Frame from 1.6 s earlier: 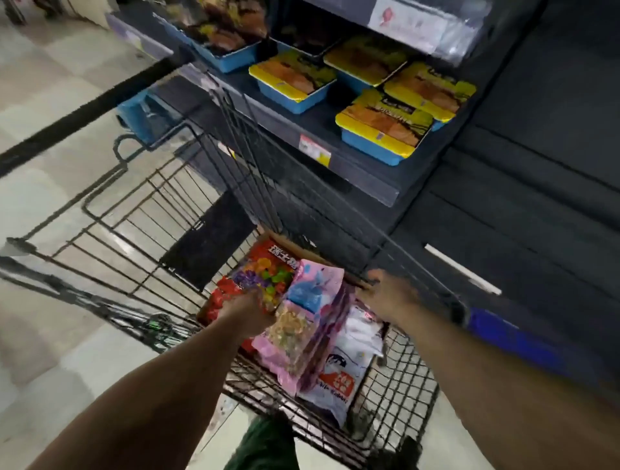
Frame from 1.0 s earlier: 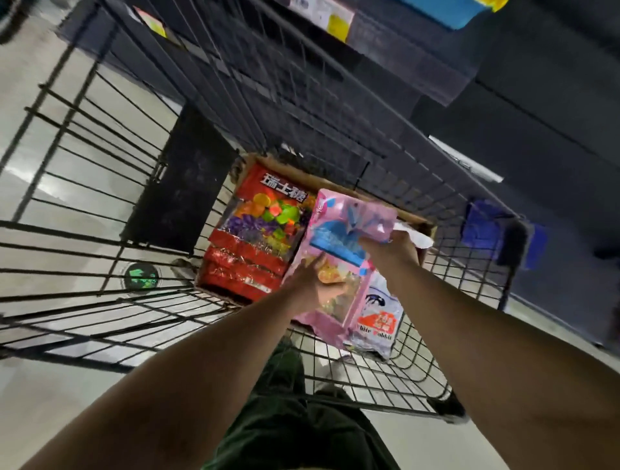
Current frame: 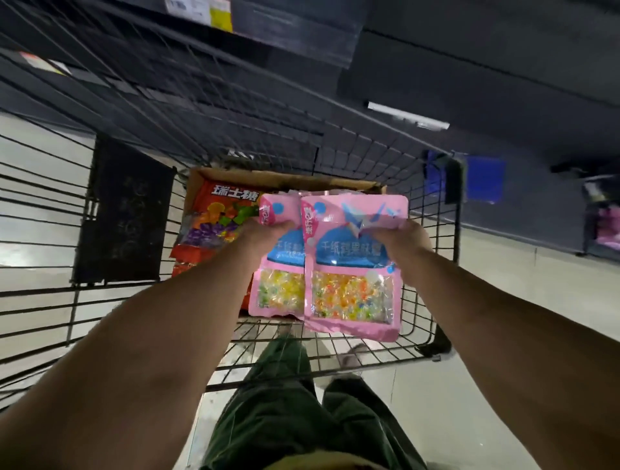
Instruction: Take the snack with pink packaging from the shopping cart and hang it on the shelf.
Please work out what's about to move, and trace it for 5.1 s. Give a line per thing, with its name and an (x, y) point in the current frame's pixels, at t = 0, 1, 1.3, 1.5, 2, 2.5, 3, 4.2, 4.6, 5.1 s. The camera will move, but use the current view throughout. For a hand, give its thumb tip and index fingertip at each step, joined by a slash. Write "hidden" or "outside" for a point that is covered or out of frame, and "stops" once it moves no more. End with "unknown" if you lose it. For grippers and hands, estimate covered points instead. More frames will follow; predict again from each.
pink candy bag: (354, 265) outside outside outside outside outside outside outside outside hidden
pink candy bag: (284, 257) outside outside outside outside outside outside outside outside outside
left hand: (298, 220)/(282, 222) outside outside outside outside outside outside outside outside outside
right hand: (358, 230)/(374, 226) outside outside outside outside outside outside outside outside outside

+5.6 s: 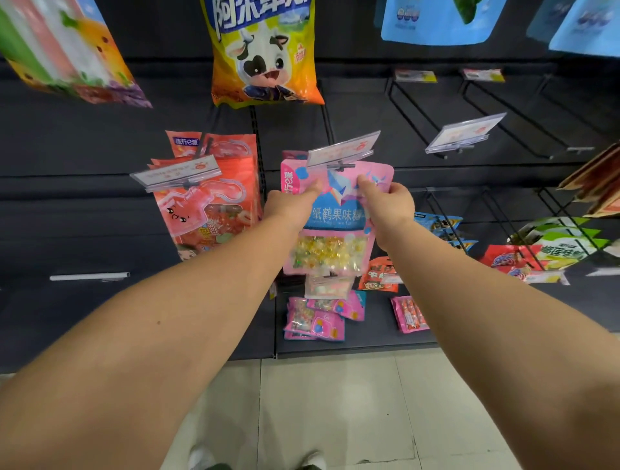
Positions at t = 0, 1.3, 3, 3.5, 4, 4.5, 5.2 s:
pink candy bag: (333, 219) hidden hidden hidden hidden hidden (347, 180)
left hand: (323, 174)/(293, 196) outside outside outside outside outside outside
right hand: (360, 175)/(368, 187) outside outside outside outside outside unknown

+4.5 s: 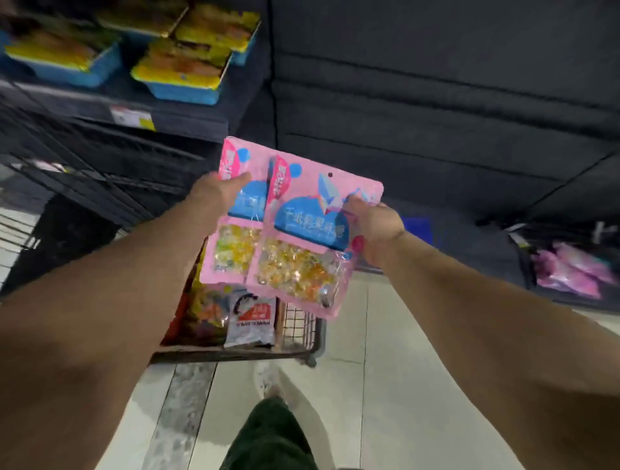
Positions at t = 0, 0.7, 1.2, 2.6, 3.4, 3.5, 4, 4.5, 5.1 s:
pink candy bag: (313, 235) outside outside outside outside outside outside outside hidden
pink candy bag: (242, 213) outside outside outside outside outside outside outside outside
left hand: (259, 175)/(247, 187) outside outside outside outside outside outside outside outside
right hand: (337, 198)/(341, 211) outside outside outside outside outside outside outside outside

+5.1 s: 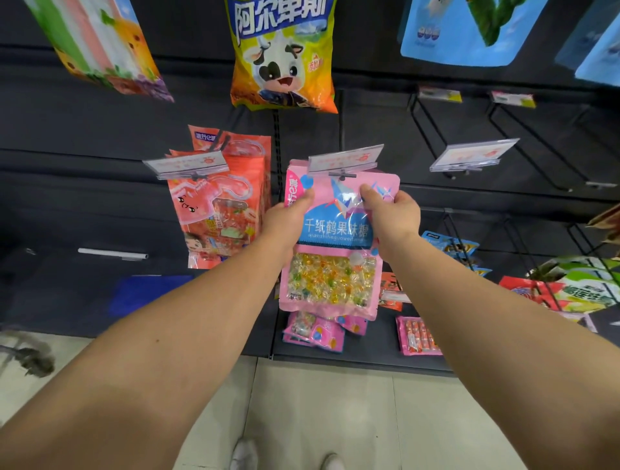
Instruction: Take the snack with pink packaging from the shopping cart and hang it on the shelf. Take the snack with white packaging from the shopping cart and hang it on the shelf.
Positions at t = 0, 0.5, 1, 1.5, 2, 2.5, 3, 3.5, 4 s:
pink candy bag: (336, 242) (339, 210) (323, 213) stops
left hand: (319, 183)/(308, 205) (286, 226)/(272, 236) (8, 316)/outside outside outside outside outside outside outside
right hand: (361, 186)/(368, 197) (320, 250)/(329, 259) (1, 310)/(12, 271) outside outside outside outside outside outside

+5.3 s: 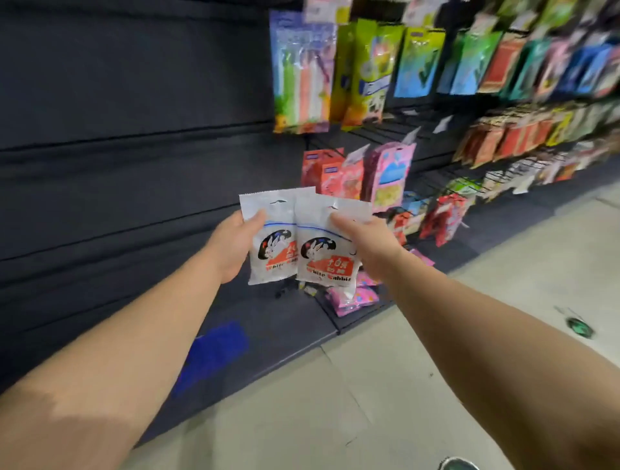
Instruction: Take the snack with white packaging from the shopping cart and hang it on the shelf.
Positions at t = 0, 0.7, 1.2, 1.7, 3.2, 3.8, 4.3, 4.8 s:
White Rabbit candy bag: (329, 242) (478, 196) (491, 179) (449, 167) hidden hidden hidden hidden
White Rabbit candy bag: (274, 235) (437, 183) (462, 175) (424, 175) (439, 156) (438, 153) (428, 153) (429, 155)
left hand: (264, 215)/(276, 216) (439, 163)/(443, 167) (454, 156)/(455, 162) (409, 162)/(413, 163) (425, 145)/(421, 150) (423, 142)/(422, 144) (421, 156)/(413, 165) (407, 215)/(388, 219)
right hand: (331, 219)/(329, 220) (482, 174)/(484, 179) (497, 156)/(491, 163) (449, 149)/(448, 155) (434, 140)/(430, 143) (430, 138)/(430, 138) (430, 148)/(433, 151) (409, 209)/(395, 208)

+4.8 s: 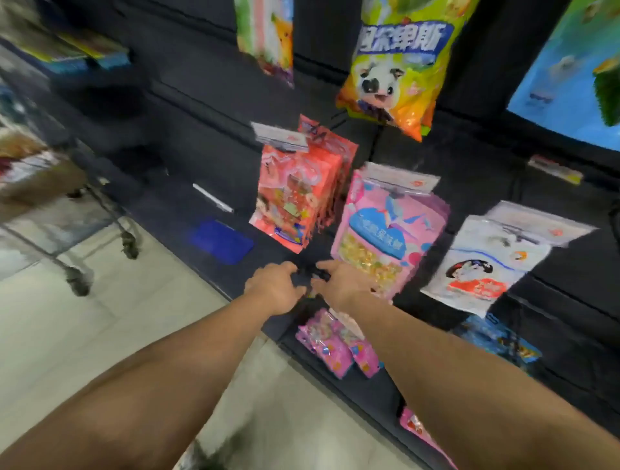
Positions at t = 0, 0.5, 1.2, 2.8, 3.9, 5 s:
White Rabbit candy bag: hidden hidden hidden (22, 159) (9, 174) outside
White Rabbit candy bag: hidden hidden hidden hidden (29, 166) outside
left hand: (307, 284)/(294, 266) outside outside (10, 164)/(12, 168) (13, 168)/(22, 172) outside
right hand: (312, 280)/(317, 265) outside outside (22, 157)/(35, 168) (27, 163)/(26, 170) (4, 104)/outside

